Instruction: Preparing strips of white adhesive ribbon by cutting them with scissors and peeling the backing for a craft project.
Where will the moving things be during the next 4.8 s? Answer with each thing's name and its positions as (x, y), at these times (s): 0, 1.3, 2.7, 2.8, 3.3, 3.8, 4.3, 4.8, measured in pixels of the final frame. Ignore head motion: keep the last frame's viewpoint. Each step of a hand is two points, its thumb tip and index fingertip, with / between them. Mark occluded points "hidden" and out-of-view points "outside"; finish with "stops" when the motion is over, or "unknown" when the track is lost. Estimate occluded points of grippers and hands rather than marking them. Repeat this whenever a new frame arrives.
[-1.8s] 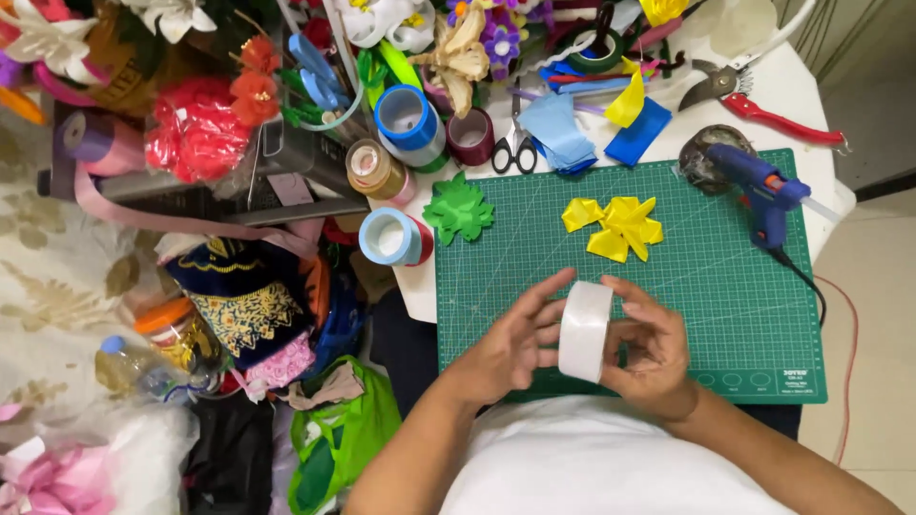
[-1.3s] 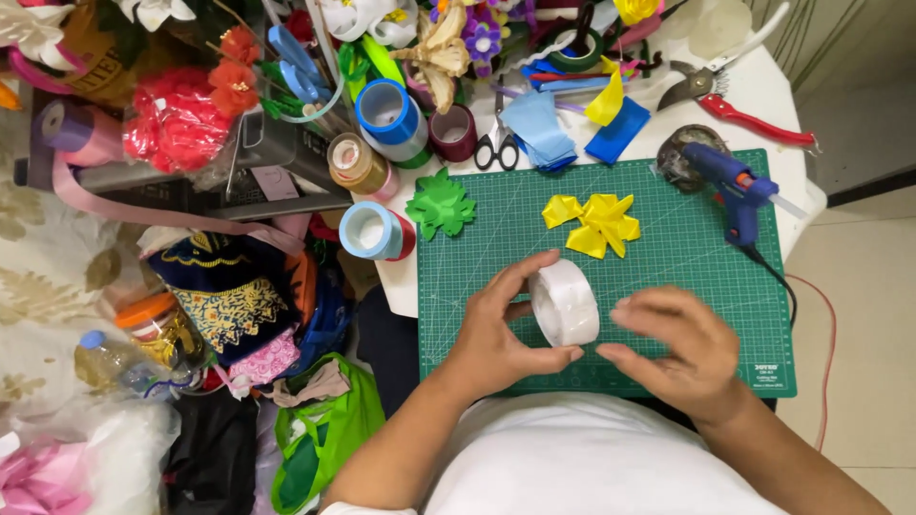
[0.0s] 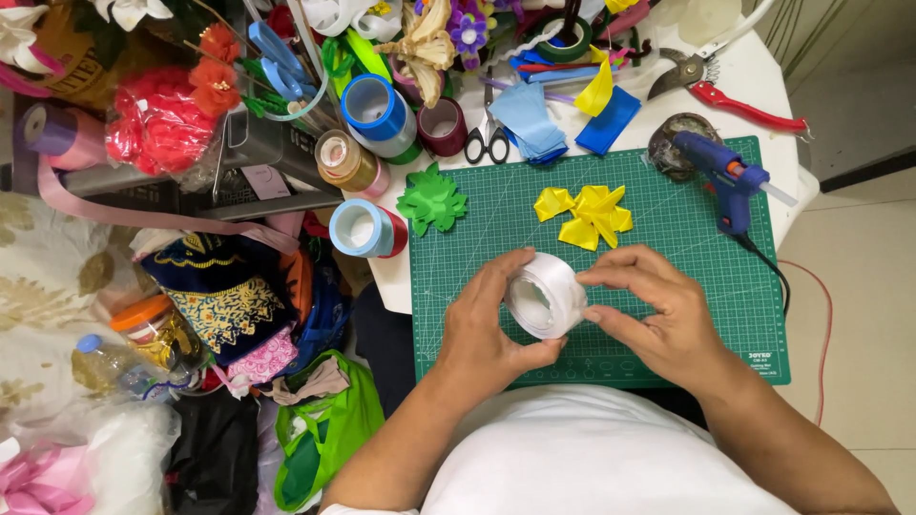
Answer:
white ribbon roll: (545, 296) (548, 311) (556, 295) (555, 295) (560, 294) (562, 296) stops
small piece of clear tape: hidden hidden (601, 327) (598, 328) (610, 333) (599, 350) (600, 320) (603, 303)
left hand: (563, 337)/(529, 251) (544, 347)/(553, 278) (572, 334)/(541, 260) (570, 333)/(538, 260) (578, 336)/(538, 256) (577, 330)/(544, 262) (582, 325)/(554, 253) (590, 336)/(567, 257)
right hand: (587, 305)/(582, 278) (582, 323)/(585, 326) (608, 339)/(612, 346) (605, 341)/(609, 348) (615, 365)/(644, 315) (583, 334)/(597, 334) (599, 324)/(612, 332) (607, 311)/(623, 314)

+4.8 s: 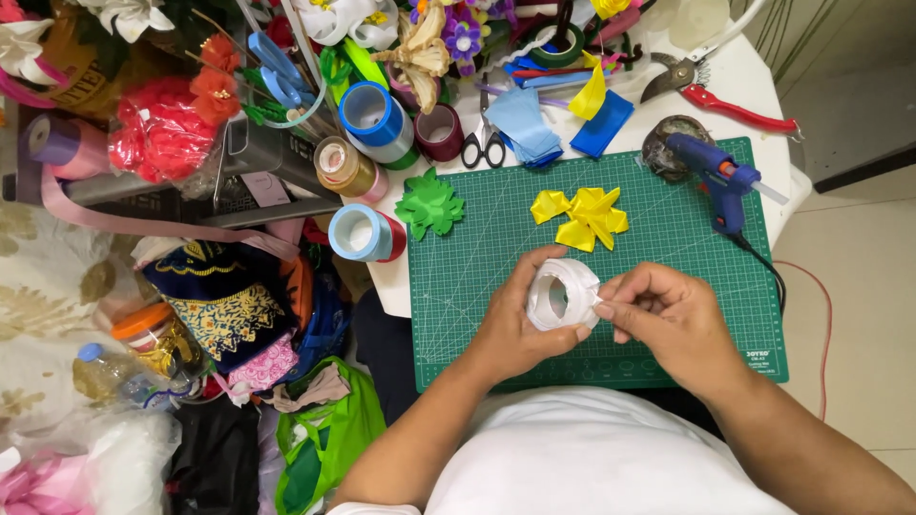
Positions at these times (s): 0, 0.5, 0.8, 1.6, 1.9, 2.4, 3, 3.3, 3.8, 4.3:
white ribbon roll: (563, 296) (565, 298) (566, 300) (503, 277) (533, 288) (529, 273) (500, 290) (487, 289) (477, 286) (473, 288)
small piece of clear tape: (597, 303) (600, 315) (602, 325) (641, 295) (598, 293) (633, 295) (631, 279) (699, 259) (878, 148) (848, 91)
left hand: (584, 335)/(561, 258) (590, 336)/(562, 260) (594, 339)/(560, 259) (514, 294)/(490, 247) (555, 332)/(521, 243) (539, 311)/(515, 211) (507, 327)/(501, 232) (493, 324)/(492, 237) (492, 320)/(480, 231) (494, 318)/(471, 236)
right hand: (601, 311)/(617, 314) (599, 326)/(620, 329) (603, 333)/(617, 339) (638, 313)/(661, 305) (641, 296)/(614, 289) (636, 298)/(674, 301) (648, 281)/(643, 278) (733, 293)/(714, 272) (873, 152)/outside (843, 99)/(862, 93)

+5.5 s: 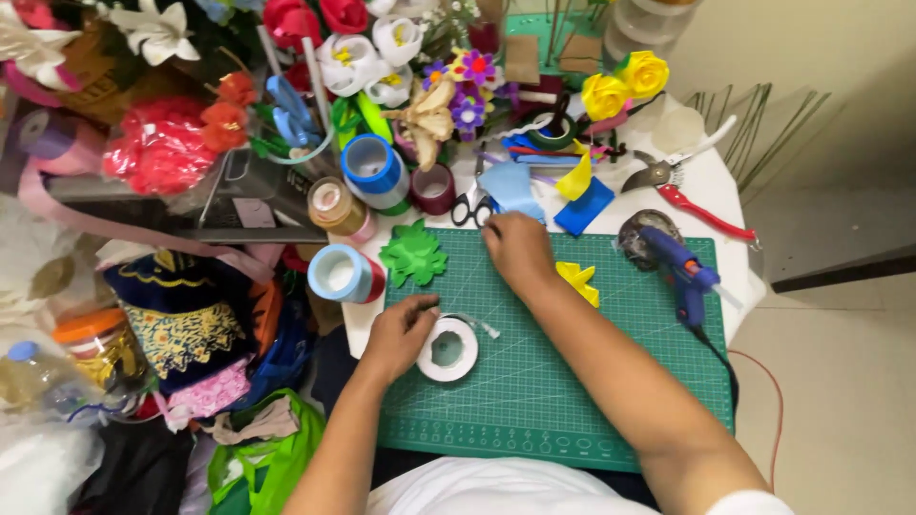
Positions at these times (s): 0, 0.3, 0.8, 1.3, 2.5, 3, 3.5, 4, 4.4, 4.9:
black-handled scissors: (475, 192) (475, 190) (471, 195) (553, 386) (533, 435) (534, 429) (537, 429) (535, 430) (576, 434) (609, 397)
left hand: (434, 313)/(439, 299) (433, 327)/(444, 301) (442, 316)/(440, 289) (448, 306)/(445, 273) (499, 364)/(484, 294) (503, 364)/(485, 291) (504, 364)/(489, 292) (502, 365)/(487, 292) (463, 341)/(451, 288) (443, 387)/(437, 328)
right hand: (484, 228)/(487, 229) (464, 212)/(484, 209) (463, 218)/(485, 207) (574, 414)/(567, 404) (533, 475)/(537, 462) (533, 469)/(548, 464) (534, 467)/(556, 468) (533, 466)/(556, 468) (605, 463)/(606, 434) (593, 371)/(588, 358)

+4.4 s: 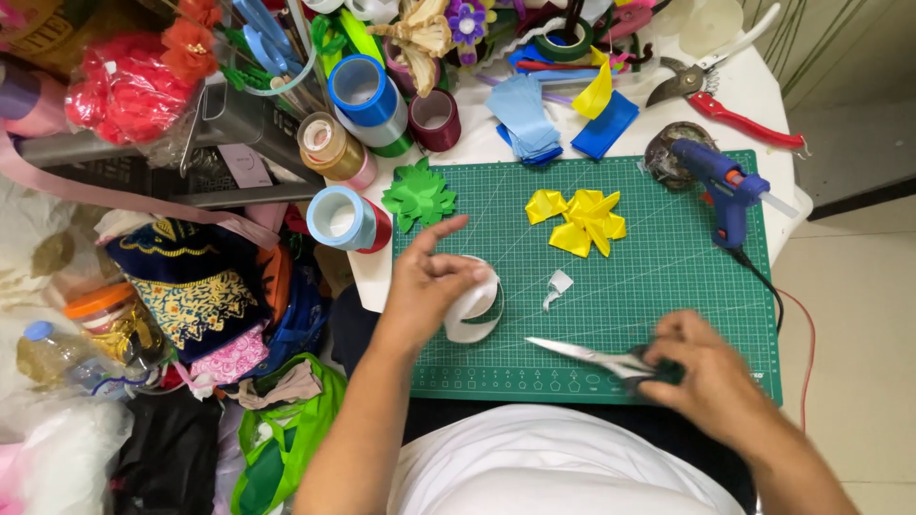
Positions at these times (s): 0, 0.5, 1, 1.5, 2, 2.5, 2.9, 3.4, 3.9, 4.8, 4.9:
black-handled scissors: (613, 363) (658, 320) stops
brown cardboard rectangle: outside outside outside outside outside outside outside outside (497, 253) (496, 170) (493, 175)
small white ribbon scrap: (557, 286) (557, 286) (701, 250) outside hidden hidden hidden hidden hidden hidden hidden
left hand: (483, 274)/(466, 220) (466, 322)/(454, 260) (454, 315)/(433, 258) (484, 301)/(470, 250) (543, 290)/(505, 239) (542, 123)/(528, 71) (586, 13)/(539, 10) (546, 29)/(534, 3) (477, 253)/(455, 214) (493, 185)/(475, 155) (520, 250)/(524, 250)
right hand: (641, 396)/(641, 367) (625, 301)/(619, 288) (637, 277)/(630, 269) (896, 108)/(910, 82) (614, 310)/(607, 264) (584, 317)/(588, 307) (572, 336)/(575, 328) (573, 325)/(575, 311) (549, 295)/(545, 286) (601, 295)/(603, 287) (598, 292)/(597, 284)

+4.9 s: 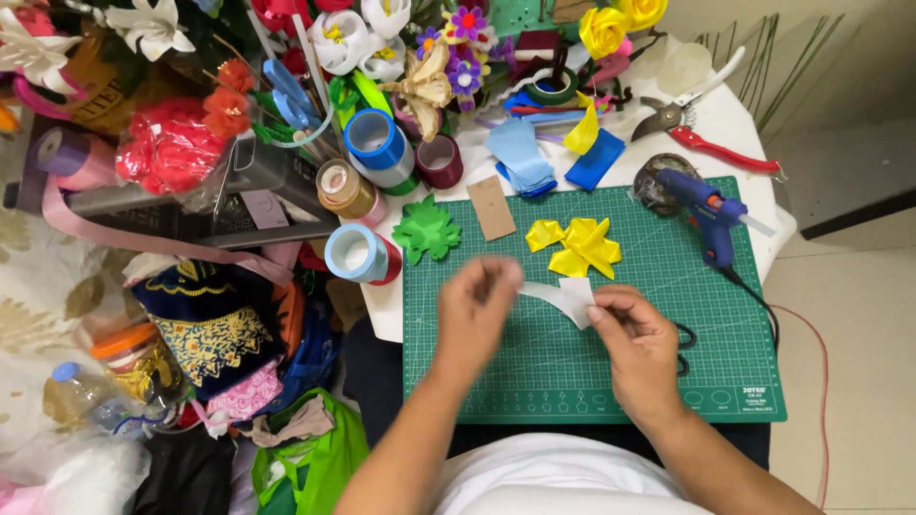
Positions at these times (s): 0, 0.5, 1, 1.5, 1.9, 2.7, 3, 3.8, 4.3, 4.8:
left hand: (518, 274)/(522, 274) (545, 330)/(526, 288) (542, 327)/(528, 311) (603, 340)/(606, 328) (599, 305)/(596, 303) (601, 295)/(619, 254) (615, 316)/(612, 249) (604, 320)/(612, 284) (597, 301)/(596, 298) (597, 294)/(599, 291)
right hand: (593, 311)/(592, 303) (567, 318)/(564, 313) (601, 363)/(584, 370) (656, 306)/(631, 290) (634, 312)/(638, 302) (633, 315)/(626, 312) (645, 318)/(622, 305) (622, 317)/(621, 305) (642, 304)/(640, 303) (641, 306)/(644, 298)

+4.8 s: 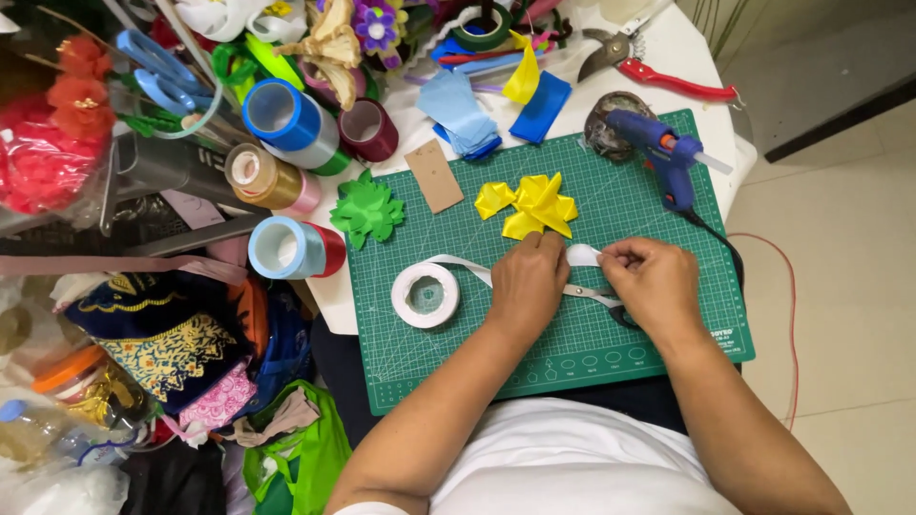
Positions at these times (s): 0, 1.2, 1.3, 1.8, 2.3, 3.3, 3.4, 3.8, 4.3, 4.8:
black-handled scissors: (597, 296) (597, 296) (597, 296) (597, 296) (597, 296) (605, 305) (608, 310) (623, 334) (579, 368) (570, 369)
left hand: (556, 257)/(557, 254) (562, 270)/(574, 252) (563, 268)/(572, 249) (562, 273)/(557, 271) (568, 285)/(556, 275) (544, 263)/(548, 270) (537, 268)/(539, 271) (503, 278)/(501, 284) (492, 285)/(496, 287) (490, 280)/(480, 284)
right hand: (604, 263)/(606, 254) (607, 263)/(606, 255) (605, 263)/(606, 255) (611, 261)/(609, 253) (617, 253)/(612, 244) (644, 334)/(639, 303) (648, 343)/(650, 316) (652, 370)/(661, 342) (594, 410)/(579, 390) (581, 400)/(571, 387)

